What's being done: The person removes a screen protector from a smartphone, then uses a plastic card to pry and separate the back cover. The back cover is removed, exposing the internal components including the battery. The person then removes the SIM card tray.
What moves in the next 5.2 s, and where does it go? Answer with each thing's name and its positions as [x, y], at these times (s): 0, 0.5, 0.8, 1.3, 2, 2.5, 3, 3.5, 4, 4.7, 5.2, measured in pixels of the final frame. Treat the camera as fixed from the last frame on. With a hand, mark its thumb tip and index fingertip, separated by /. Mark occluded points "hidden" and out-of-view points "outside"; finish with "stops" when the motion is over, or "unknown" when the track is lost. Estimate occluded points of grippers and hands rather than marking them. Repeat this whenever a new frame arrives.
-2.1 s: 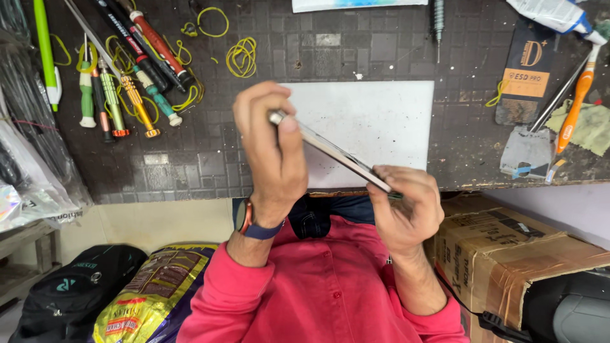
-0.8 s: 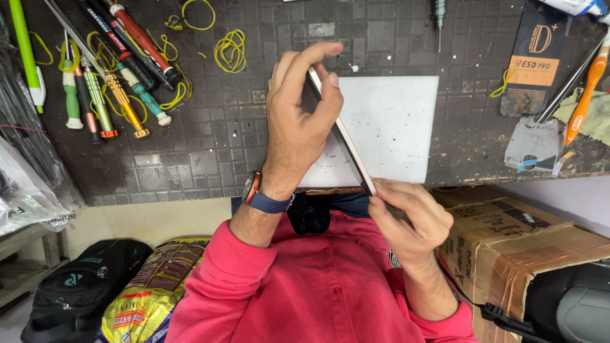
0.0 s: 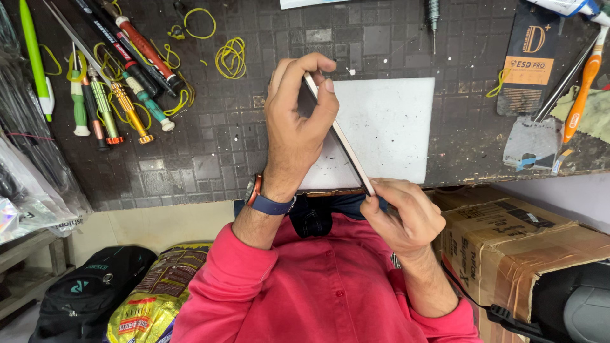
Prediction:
smartphone body with white battery: [340, 137] [340, 136] [339, 141] [337, 142] [329, 153] [355, 160] [366, 153] [366, 149] [368, 148] [365, 147] [350, 145]
silver phone frame: [341, 136] [341, 136] [341, 139] [339, 140] [329, 150] [355, 161] [366, 152] [366, 147] [368, 147] [365, 146] [348, 144]
left hand: [328, 83]/[329, 64] [330, 87]/[321, 77] [329, 91]/[322, 83] [330, 91]/[324, 84] [305, 109]/[296, 105] [311, 150]/[305, 137] [325, 154]/[310, 135] [320, 150]/[310, 132] [323, 150]/[314, 134] stops
right hand: [367, 187]/[378, 182] [369, 185]/[378, 180] [371, 186]/[378, 184] [373, 198]/[371, 172] [376, 210]/[387, 187] [412, 183]/[421, 167] [428, 169]/[430, 146] [434, 163]/[430, 146] [412, 161]/[405, 144] [392, 152]/[394, 150] [381, 155]/[384, 151]

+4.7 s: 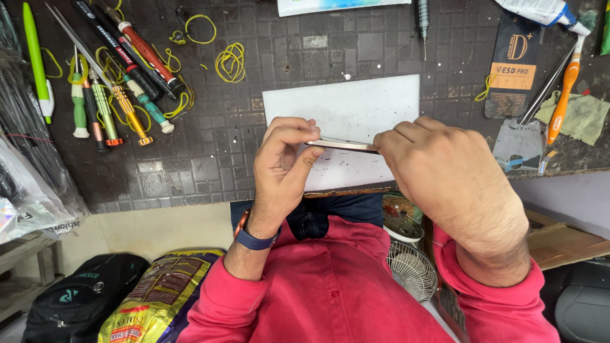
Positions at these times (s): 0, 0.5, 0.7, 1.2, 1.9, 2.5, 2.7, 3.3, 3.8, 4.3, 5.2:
smartphone body with white battery: [364, 148] [350, 146] [341, 148] [321, 144] [422, 156] [336, 140] [311, 136] [329, 137] [336, 163] [352, 179] [350, 169]
silver phone frame: [364, 147] [348, 145] [339, 147] [318, 142] [424, 153] [383, 145] [370, 142] [325, 134] [344, 168] [352, 178] [350, 163]
left hand: [321, 149]/[315, 137] [321, 148]/[316, 137] [322, 148]/[317, 137] [320, 149]/[317, 137] [313, 146]/[312, 127] [306, 147]/[303, 124] [308, 145]/[303, 123] [300, 152]/[282, 106] [350, 172]/[282, 104] [338, 159]/[333, 124] [329, 158]/[350, 134]
right hand: [390, 153]/[393, 150] [380, 155]/[383, 152] [373, 157]/[376, 154] [355, 159]/[355, 150] [343, 158]/[342, 142] [308, 138]/[333, 130] [302, 138]/[335, 128] [332, 149]/[336, 130] [332, 171]/[367, 173] [364, 202]/[380, 180] [392, 192]/[398, 183]

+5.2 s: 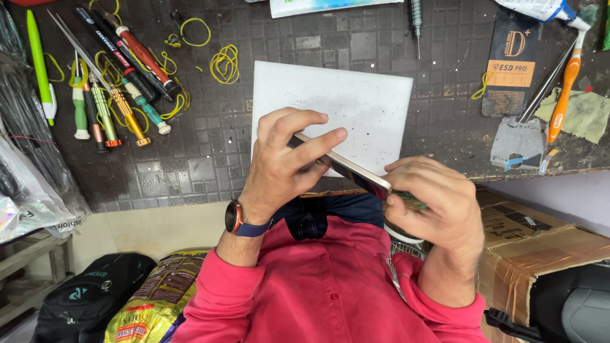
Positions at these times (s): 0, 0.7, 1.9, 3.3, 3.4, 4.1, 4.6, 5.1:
smartphone body with white battery: [345, 170] [318, 153] [340, 156] [340, 156] [340, 156] [339, 156] [338, 156] [333, 156]
silver phone frame: [345, 163] [318, 152] [340, 156] [340, 158] [340, 158] [339, 157] [338, 157] [333, 156]
left hand: [325, 159]/[343, 134] [311, 136]/[283, 113] [349, 174]/[328, 146] [344, 167]/[330, 152] [344, 167]/[330, 150] [337, 165]/[329, 149] stops
right hand: [387, 192]/[393, 183] [363, 154]/[374, 109] [379, 168]/[377, 144] [401, 174]/[393, 160] [399, 175]/[390, 161] [384, 174]/[385, 160] [373, 173]/[373, 160] [356, 168]/[358, 157]

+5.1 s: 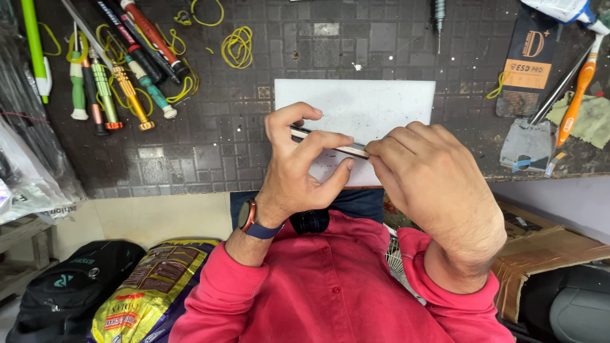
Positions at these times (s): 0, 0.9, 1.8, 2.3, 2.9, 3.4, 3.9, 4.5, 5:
smartphone body with white battery: [350, 150] [342, 147] [328, 142] [319, 140] [317, 137] [308, 134] [305, 132] [301, 133] [296, 129]
silver phone frame: [350, 150] [342, 145] [328, 140] [320, 138] [317, 135] [308, 132] [305, 130] [301, 131] [296, 126]
left hand: [347, 162]/[345, 141] [344, 162]/[338, 133] [338, 161]/[331, 131] [339, 155]/[325, 126] [336, 154]/[322, 121] [324, 155]/[308, 117] [317, 155]/[305, 114] [331, 151]/[303, 112] [346, 161]/[297, 108]
right hand: [374, 163]/[376, 152] [363, 157]/[365, 142] [350, 147]/[349, 140] [335, 146]/[337, 140] [333, 141]/[340, 141] [334, 151]/[337, 137] [332, 150]/[334, 134] [333, 143]/[334, 129] [324, 132]/[329, 122]

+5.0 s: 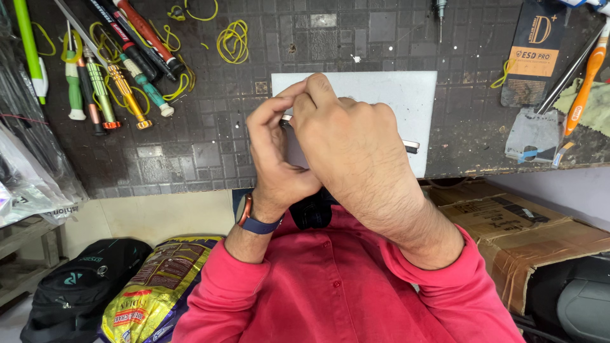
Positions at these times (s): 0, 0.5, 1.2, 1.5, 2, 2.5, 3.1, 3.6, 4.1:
smartphone body with white battery: [289, 122] [288, 126] [337, 141] [356, 119] [356, 121] stops
silver phone frame: [289, 119] [288, 124] [335, 143] [357, 119] [358, 121] [358, 125] [360, 125] [369, 42] [351, 6]
black motherboard cover: hidden hidden [301, 128] [313, 117] [317, 118] stops
left hand: [341, 154]/[289, 100] [312, 133]/[289, 104] [307, 157]/[271, 110] [294, 152]/[258, 107] [304, 146]/[266, 105] [305, 145]/[267, 104] [303, 146]/[267, 105] [300, 144]/[264, 103] [298, 143]/[265, 103]
right hand: [318, 124]/[323, 114] [299, 133]/[318, 123] [359, 157]/[361, 142] [372, 134]/[375, 135] [358, 155]/[373, 136] [361, 162]/[390, 110] [370, 161]/[408, 101] [381, 100]/[437, 28] [372, 72]/outside

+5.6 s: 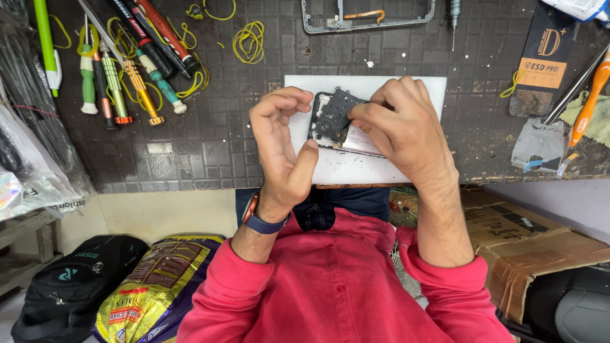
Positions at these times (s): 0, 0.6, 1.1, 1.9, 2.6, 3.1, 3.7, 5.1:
black motherboard cover: [335, 116] [365, 61] [384, 11] stops
small black camera module: hidden [324, 131] [324, 131] [324, 131] [324, 131] [324, 131] [327, 122] [312, 105]
left hand: [308, 145]/[291, 106] [308, 147]/[292, 107] [308, 145]/[289, 108] [308, 142]/[293, 106] [332, 123]/[315, 104] [328, 120]/[323, 110] [325, 122]/[325, 112] [301, 109]/[276, 102]
right hand: [354, 126]/[353, 114] [396, 53]/[396, 51] [399, 72]/[417, 49] [364, 162]/[390, 105] [364, 160]/[393, 109] stops

